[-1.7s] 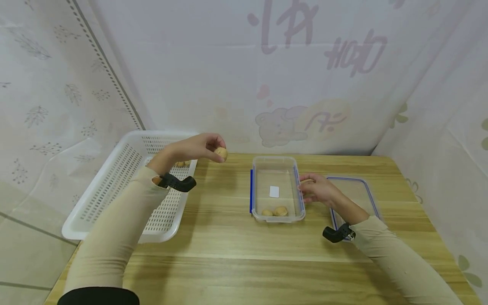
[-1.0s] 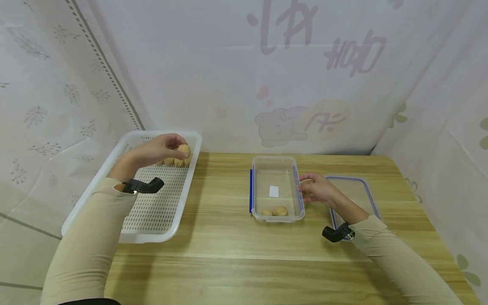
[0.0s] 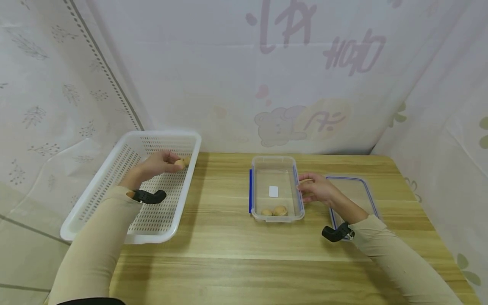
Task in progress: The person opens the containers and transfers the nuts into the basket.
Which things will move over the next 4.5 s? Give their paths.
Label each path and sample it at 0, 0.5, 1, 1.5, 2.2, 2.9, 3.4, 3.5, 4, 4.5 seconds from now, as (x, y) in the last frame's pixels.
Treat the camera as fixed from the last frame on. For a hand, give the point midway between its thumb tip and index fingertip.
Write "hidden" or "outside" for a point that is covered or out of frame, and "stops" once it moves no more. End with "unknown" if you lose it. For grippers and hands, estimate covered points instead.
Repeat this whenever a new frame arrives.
left hand: (175, 166) (178, 170) (180, 170) (179, 170) (171, 156) (171, 148) (187, 153) (191, 154) (204, 158) (222, 163)

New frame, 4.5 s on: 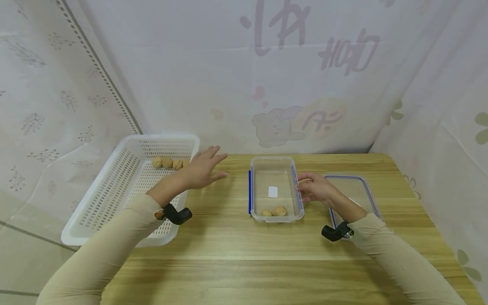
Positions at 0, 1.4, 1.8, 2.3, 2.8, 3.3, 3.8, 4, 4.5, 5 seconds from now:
light brown walnut: (280, 211) (280, 211) (280, 211) (280, 211) (280, 211) (281, 211) (282, 211) (282, 210) (283, 206) (283, 197)
left hand: (220, 164) (270, 180) (277, 187) (282, 197) (280, 207) (280, 214) (279, 216) (280, 215) (282, 208) (282, 199)

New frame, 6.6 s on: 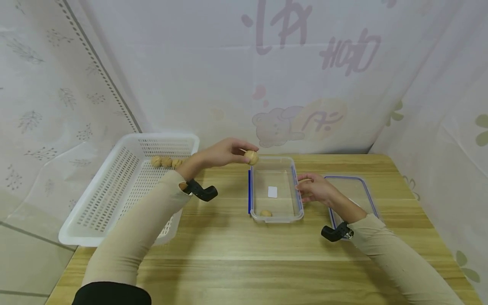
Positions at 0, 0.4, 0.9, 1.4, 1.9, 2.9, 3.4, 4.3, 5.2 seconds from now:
light brown walnut: (252, 158) (234, 153) (209, 151) (185, 155) (173, 162) (172, 175) stops
left hand: (248, 157) (230, 151) (204, 148) (180, 153) (167, 159) (168, 173) (167, 173) (167, 169) (159, 157)

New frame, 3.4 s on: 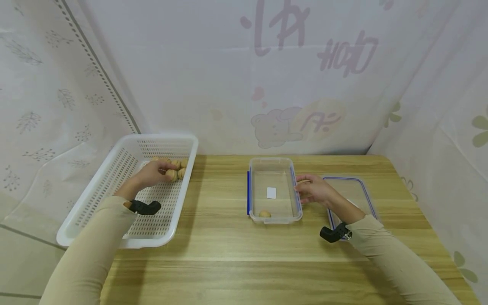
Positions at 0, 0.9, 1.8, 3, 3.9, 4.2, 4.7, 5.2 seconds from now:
left hand: (166, 174) (166, 170) (158, 158) (183, 154) (218, 160) unknown

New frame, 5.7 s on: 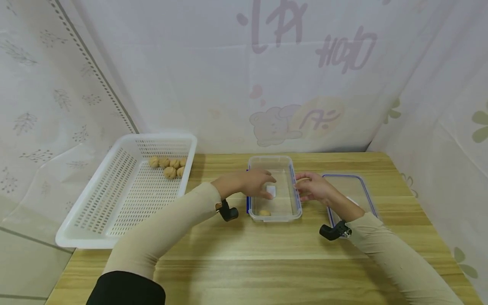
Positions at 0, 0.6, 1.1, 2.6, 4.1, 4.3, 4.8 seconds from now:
light brown walnut: (264, 213) (264, 213) (264, 213) (267, 214) (276, 192) (277, 183) (272, 174)
left hand: (268, 190) (267, 198) (264, 207) (260, 217) (273, 194) (274, 185) (271, 173)

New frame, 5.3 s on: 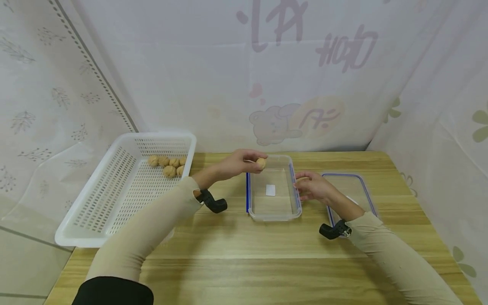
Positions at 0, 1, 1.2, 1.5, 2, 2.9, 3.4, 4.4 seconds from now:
light brown walnut: (261, 163) (220, 154) (210, 153) (193, 153) (171, 157) (156, 166) (159, 170) (160, 171)
left hand: (258, 163) (217, 153) (207, 152) (189, 152) (166, 154) (149, 165) (151, 170) (150, 170)

